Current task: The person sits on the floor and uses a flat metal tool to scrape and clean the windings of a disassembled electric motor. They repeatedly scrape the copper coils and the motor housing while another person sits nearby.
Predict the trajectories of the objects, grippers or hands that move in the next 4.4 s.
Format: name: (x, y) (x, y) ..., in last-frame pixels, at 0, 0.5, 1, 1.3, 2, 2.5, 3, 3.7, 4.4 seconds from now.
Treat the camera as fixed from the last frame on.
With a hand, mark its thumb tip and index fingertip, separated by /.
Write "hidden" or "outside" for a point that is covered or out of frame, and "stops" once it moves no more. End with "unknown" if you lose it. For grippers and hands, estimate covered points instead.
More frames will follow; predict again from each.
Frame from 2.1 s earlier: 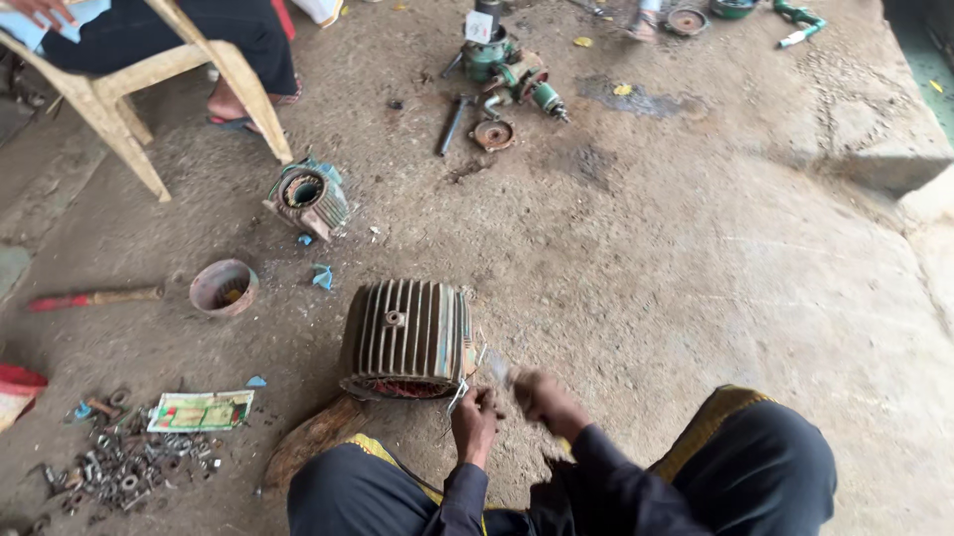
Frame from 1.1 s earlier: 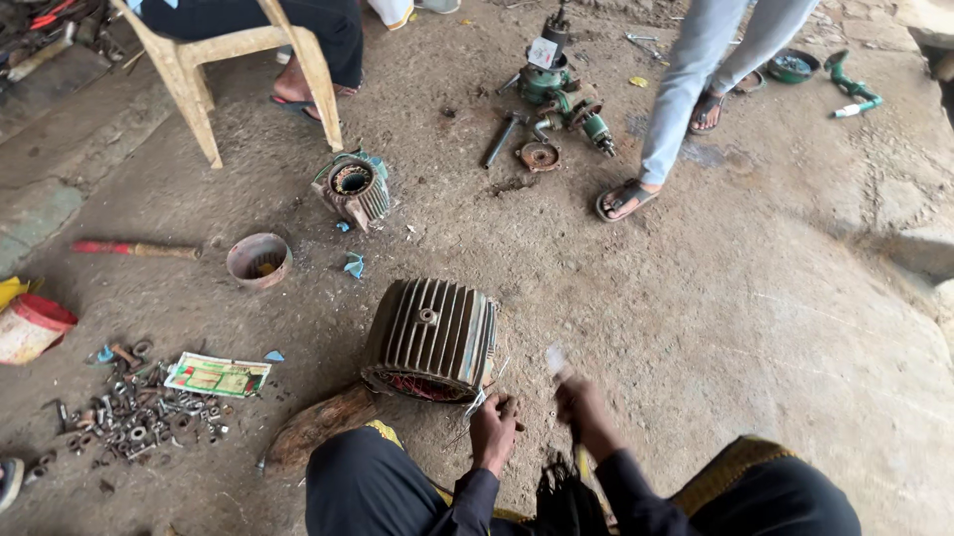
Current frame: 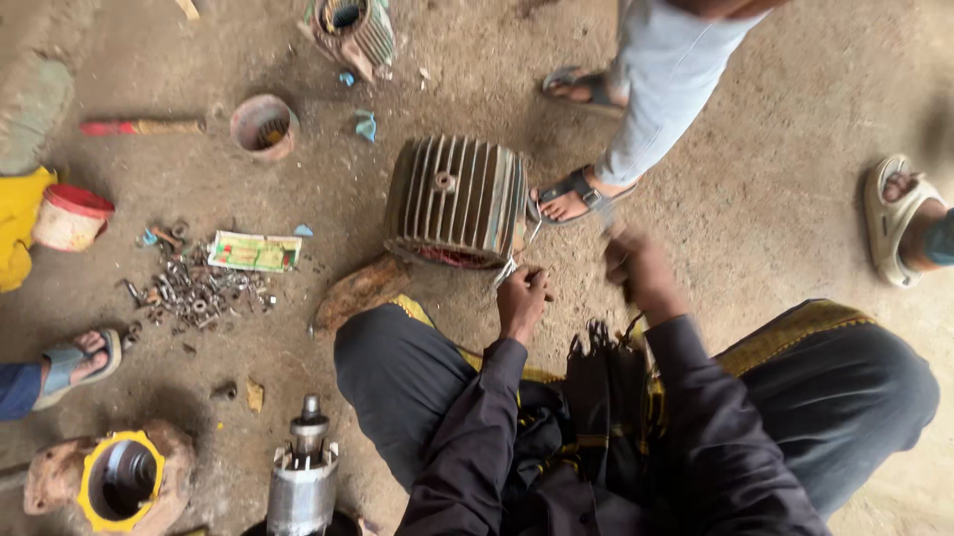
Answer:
hacksaw blade with yellow end: (623, 268) (582, 290) (612, 254) (617, 246) (570, 271) (559, 258) (572, 250) (577, 243) (561, 270)
left hand: (544, 273)/(546, 276) (545, 266)/(549, 269) (540, 266)/(535, 266) (544, 266)/(547, 268) (515, 257)/(523, 259) (519, 267)/(527, 265) (525, 272)/(531, 272) stops
right hand: (602, 243)/(597, 251) (572, 247)/(571, 265) (595, 251)/(593, 246) (603, 245)/(606, 244) (561, 255)/(556, 246) (549, 260)/(541, 259) (561, 232)/(557, 233) (558, 242)/(549, 243) (560, 252)/(551, 250)

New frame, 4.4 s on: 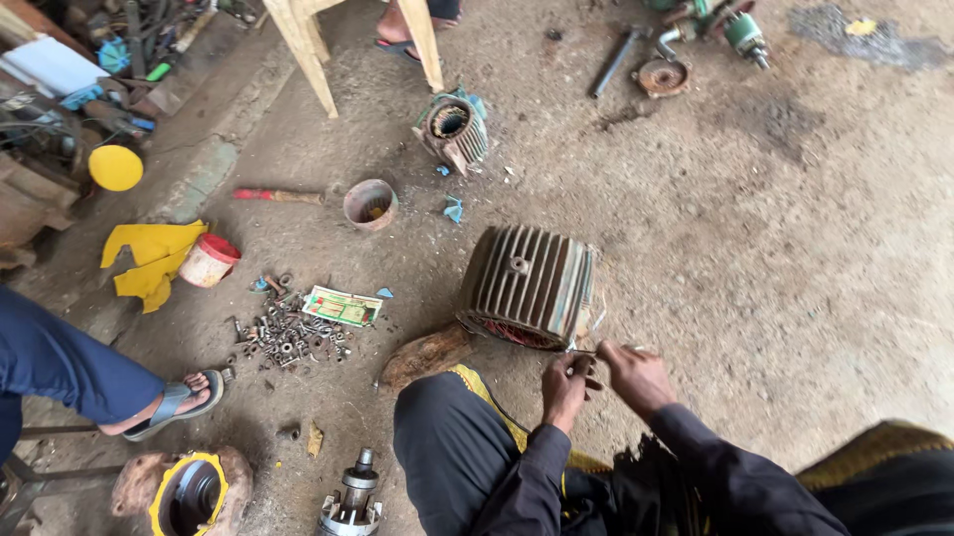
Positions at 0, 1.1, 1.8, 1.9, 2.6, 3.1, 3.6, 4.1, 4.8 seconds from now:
hacksaw blade with yellow end: (620, 362) (679, 378) (676, 360) (646, 356) (627, 352) (638, 352) (635, 339) (652, 359) (643, 353)
left hand: (586, 362)/(589, 360) (603, 366)/(604, 363) (600, 358)/(601, 357) (601, 358)/(602, 356) (595, 363)/(596, 360) (596, 363)/(598, 358) (604, 364)/(607, 362) stops
right hand: (620, 343)/(610, 340) (648, 347)/(656, 356) (655, 337)/(647, 334) (629, 341)/(618, 336) (615, 345)/(610, 348) (627, 351)/(620, 349) (618, 343)/(607, 346) (656, 362)/(628, 371) (645, 359)/(620, 366)

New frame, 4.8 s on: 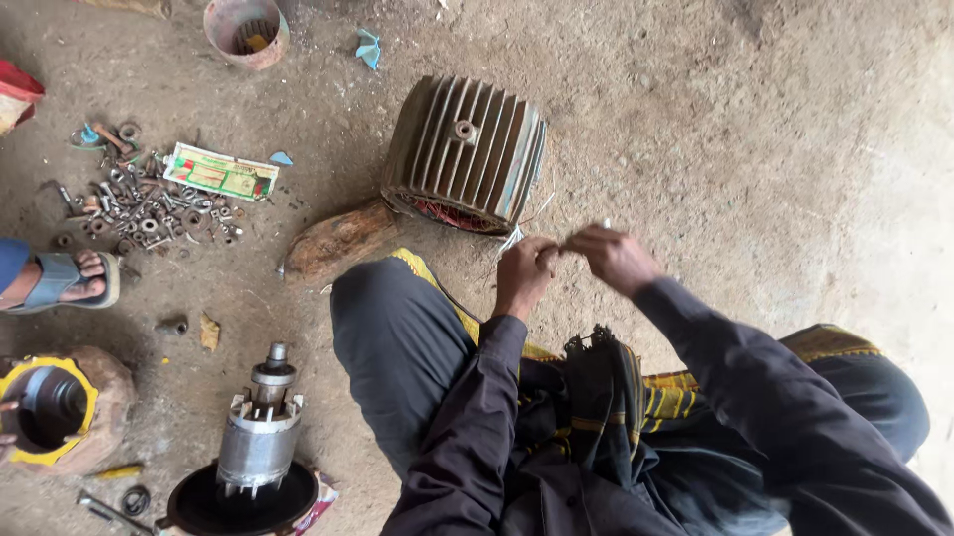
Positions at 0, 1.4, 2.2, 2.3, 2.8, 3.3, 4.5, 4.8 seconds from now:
hacksaw blade with yellow end: (593, 243) (604, 252) (623, 265) (609, 240) (608, 269) (585, 264) (657, 263) (661, 267)
left hand: (554, 251)/(554, 252) (560, 254)/(562, 253) (561, 250)/(561, 247) (562, 249)/(561, 247) (562, 243)/(562, 243) (557, 242)/(559, 243) (551, 224)/(558, 222) (560, 244)/(562, 247)
right hand: (594, 248)/(568, 255) (599, 253)/(580, 252) (610, 253)/(595, 253) (605, 244)/(589, 244) (603, 241)/(599, 234) (592, 247)/(588, 237) (684, 229)/(678, 219) (683, 232)/(682, 215)

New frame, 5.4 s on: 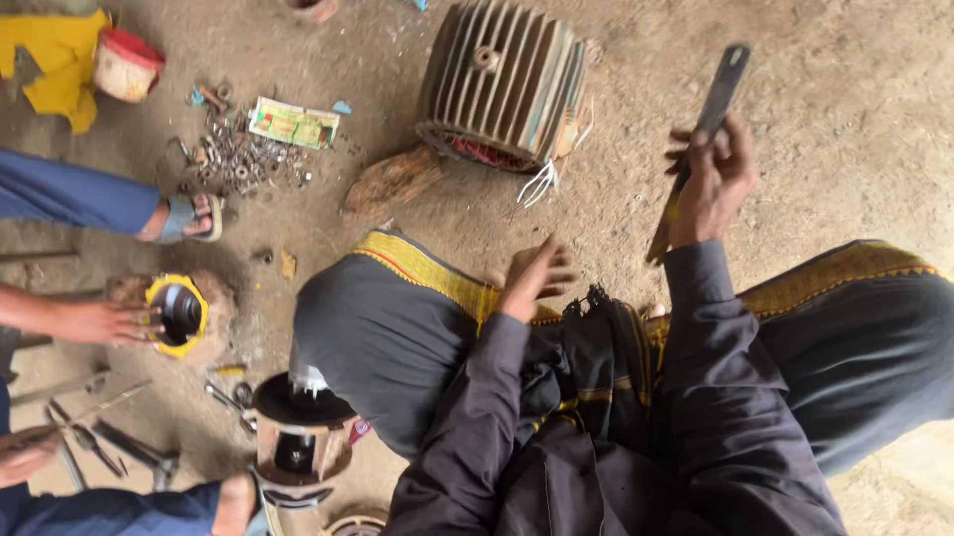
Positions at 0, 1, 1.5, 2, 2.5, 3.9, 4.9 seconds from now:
hacksaw blade with yellow end: (696, 155) (633, 226) (626, 226) (587, 219) (611, 227) (613, 231) (561, 242)
left hand: (553, 235)/(561, 253) (577, 237)/(583, 236) (581, 246)/(588, 244) (559, 250)/(568, 248) stops
right hand: (699, 132)/(711, 109) (600, 223)/(600, 222) (591, 229)/(581, 225) (559, 231)/(552, 228) (574, 233)/(564, 235) (579, 239)/(567, 240) (568, 229)/(565, 224)

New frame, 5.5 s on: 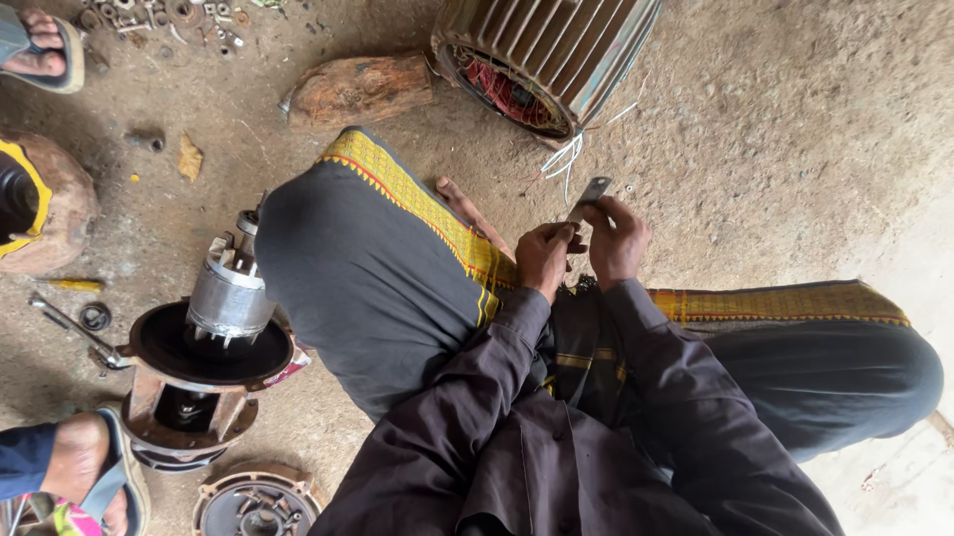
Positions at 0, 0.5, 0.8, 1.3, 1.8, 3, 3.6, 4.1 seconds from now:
hacksaw blade with yellow end: (574, 217) (574, 218) (574, 216) (582, 217) (598, 210) (633, 196) (653, 171) (650, 158)

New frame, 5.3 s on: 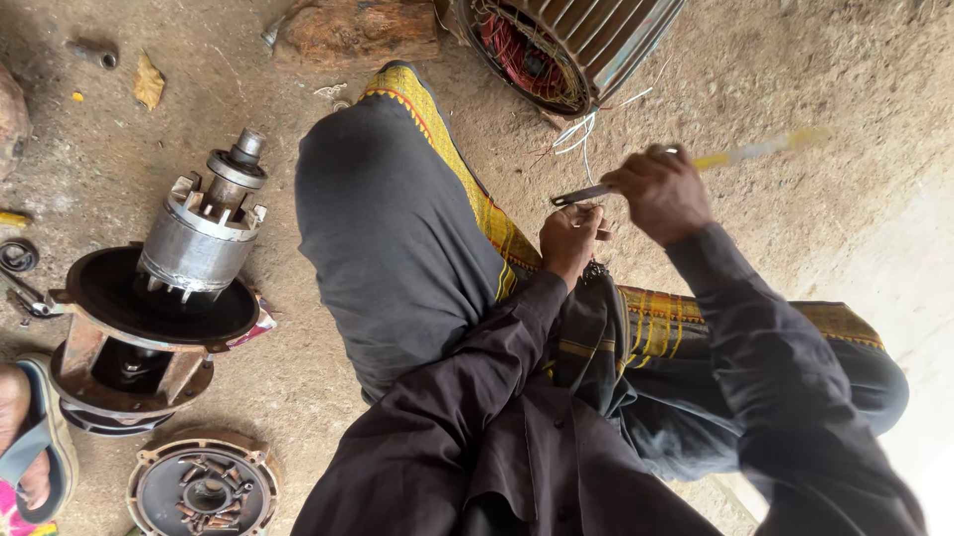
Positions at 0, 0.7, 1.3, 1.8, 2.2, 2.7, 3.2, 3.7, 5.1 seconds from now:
hacksaw blade with yellow end: (689, 165) (686, 164) (650, 193) (657, 197) (654, 223) (664, 247) (611, 230) hidden (579, 195)
left hand: (599, 211)/(602, 214) (599, 211)/(603, 212) (600, 209)/(603, 213) (602, 215)/(605, 216) (601, 209)/(609, 201) (602, 186)/(608, 180) (577, 195)/(573, 195) (564, 189)/(560, 192) (558, 223)/(562, 192)
right hand: (616, 180)/(607, 180) (598, 189)/(600, 194) (615, 182)/(603, 189) (650, 196)/(649, 189) (609, 218)/(639, 196) (627, 221)/(621, 200) (581, 222)/(578, 217) (569, 205)/(574, 205) (564, 189)/(561, 183)

